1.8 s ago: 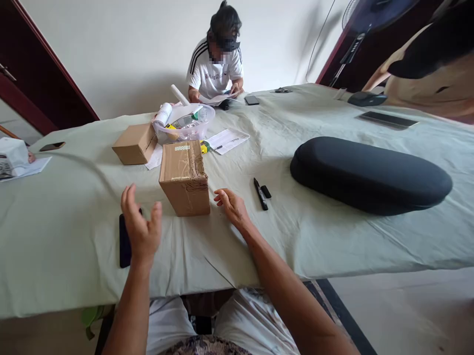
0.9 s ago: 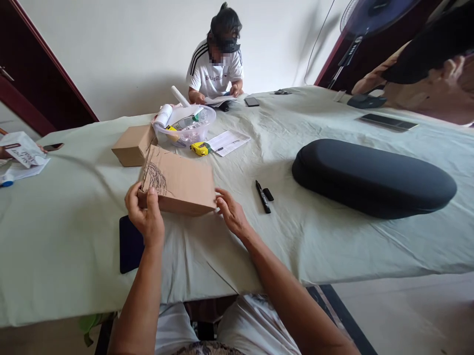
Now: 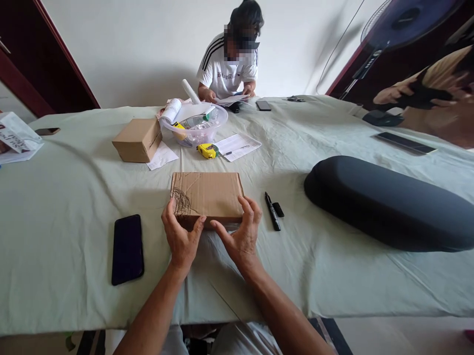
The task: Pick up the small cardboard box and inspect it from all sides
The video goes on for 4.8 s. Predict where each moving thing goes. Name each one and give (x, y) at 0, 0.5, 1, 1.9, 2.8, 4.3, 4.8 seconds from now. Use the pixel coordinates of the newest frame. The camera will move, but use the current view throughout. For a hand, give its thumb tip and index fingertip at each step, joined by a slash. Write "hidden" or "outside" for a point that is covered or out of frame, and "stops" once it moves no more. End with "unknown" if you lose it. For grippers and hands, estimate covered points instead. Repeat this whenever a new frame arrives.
cardboard box with black scribbles: (207, 199) (207, 199) (204, 199) (205, 197) (207, 191) (193, 186) (204, 184)
left hand: (203, 215)/(173, 199) (205, 217)/(176, 203) (197, 213)/(173, 200) (185, 208)/(170, 194) (209, 222)/(198, 200) (162, 210)/(164, 197) (169, 209)/(178, 197)
right hand: (213, 218)/(238, 196) (214, 217)/(236, 199) (241, 212)/(238, 205) (248, 212)/(237, 210) (222, 214)/(224, 212) (222, 210)/(222, 202) (212, 221)/(219, 196)

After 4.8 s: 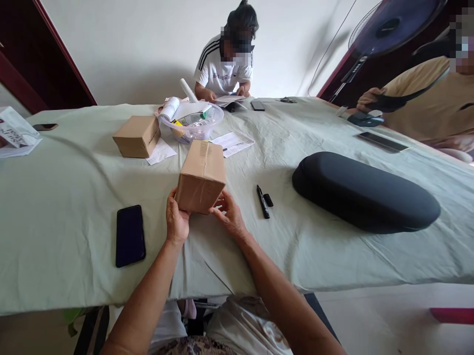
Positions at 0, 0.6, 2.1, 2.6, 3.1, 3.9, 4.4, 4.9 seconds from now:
cardboard box with black scribbles: (201, 177) (196, 179) (205, 177) (206, 179) (208, 182) (205, 191) stops
left hand: (170, 198)/(178, 188) (171, 196)/(181, 191) (196, 201)/(176, 188) unknown
right hand: (209, 209)/(215, 188) (204, 219)/(213, 189) (204, 215)/(208, 202) (201, 218)/(202, 205) (227, 200)/(226, 197) (240, 196)/(238, 190) (239, 196)/(238, 192) (225, 200)/(236, 189)

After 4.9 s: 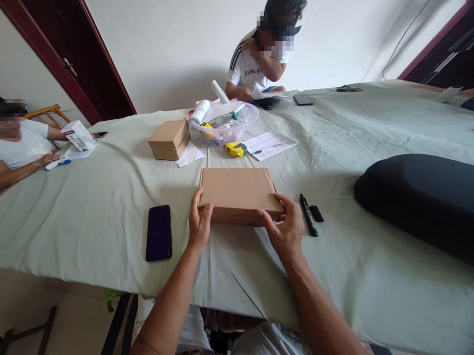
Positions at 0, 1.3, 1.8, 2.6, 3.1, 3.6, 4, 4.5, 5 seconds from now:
cardboard box with black scribbles: (238, 194) (239, 198) (239, 200) (242, 199) (241, 197) (237, 194) (250, 199) (253, 200) (249, 199)
left hand: (209, 203)/(202, 188) (221, 208)/(207, 196) (223, 210)/(210, 196) (222, 210)/(210, 197) (220, 210)/(208, 197) (216, 205)/(198, 194) (222, 212)/(203, 195) (246, 223)/(204, 195) (245, 221)/(205, 195)

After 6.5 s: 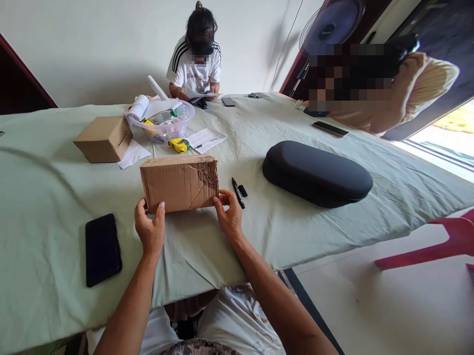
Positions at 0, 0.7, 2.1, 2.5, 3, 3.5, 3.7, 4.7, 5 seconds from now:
cardboard box with black scribbles: (180, 183) (181, 185) (189, 199) (193, 190) (191, 189) (187, 188) (188, 189) (190, 187) (191, 187)
left hand: (161, 203)/(148, 198) (186, 208)/(143, 194) (186, 224)/(167, 194) (192, 219)/(176, 197) (195, 212)/(182, 204) (180, 209)/(160, 193) (182, 209)/(161, 191) (189, 209)/(168, 193) (187, 210)/(169, 193)
right hand: (215, 198)/(217, 193) (192, 209)/(218, 187) (214, 203)/(215, 191) (209, 207)/(213, 191) (202, 207)/(212, 197) (222, 201)/(211, 192) (216, 199)/(210, 192) (206, 203)/(212, 189) (201, 206)/(213, 190)

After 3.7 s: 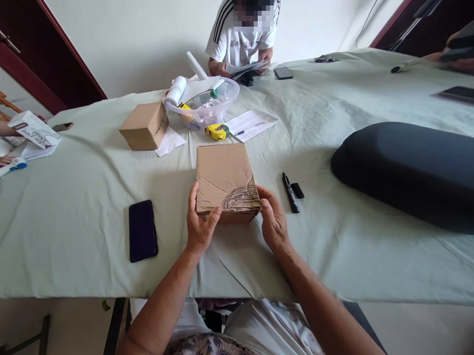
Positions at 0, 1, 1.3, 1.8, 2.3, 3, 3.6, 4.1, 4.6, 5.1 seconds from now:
left hand: (218, 205)/(196, 182) (227, 205)/(203, 184) (224, 206)/(204, 185) (221, 205)/(206, 184) (214, 205)/(204, 184) (213, 205)/(201, 184) (231, 213)/(209, 195) (229, 208)/(207, 189) (225, 205)/(203, 187) (221, 204)/(197, 184)
right hand: (261, 197)/(252, 187) (248, 201)/(256, 185) (241, 204)/(257, 186) (259, 198)/(259, 187) (266, 196)/(258, 187) unknown

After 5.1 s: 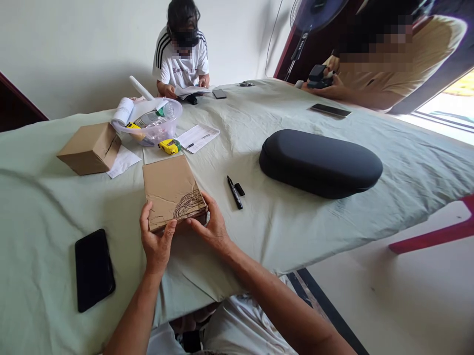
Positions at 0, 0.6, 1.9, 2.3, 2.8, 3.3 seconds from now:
left hand: (174, 219)/(151, 204) (173, 219)/(152, 204) (173, 219)/(152, 204) (175, 220)/(145, 200) (175, 218)/(147, 197) (163, 217)/(143, 206)
right hand: (188, 218)/(197, 192) (211, 203)/(199, 194) (205, 205)/(198, 196) (202, 207)/(197, 197) (198, 208)/(196, 195) (183, 231)/(193, 193)

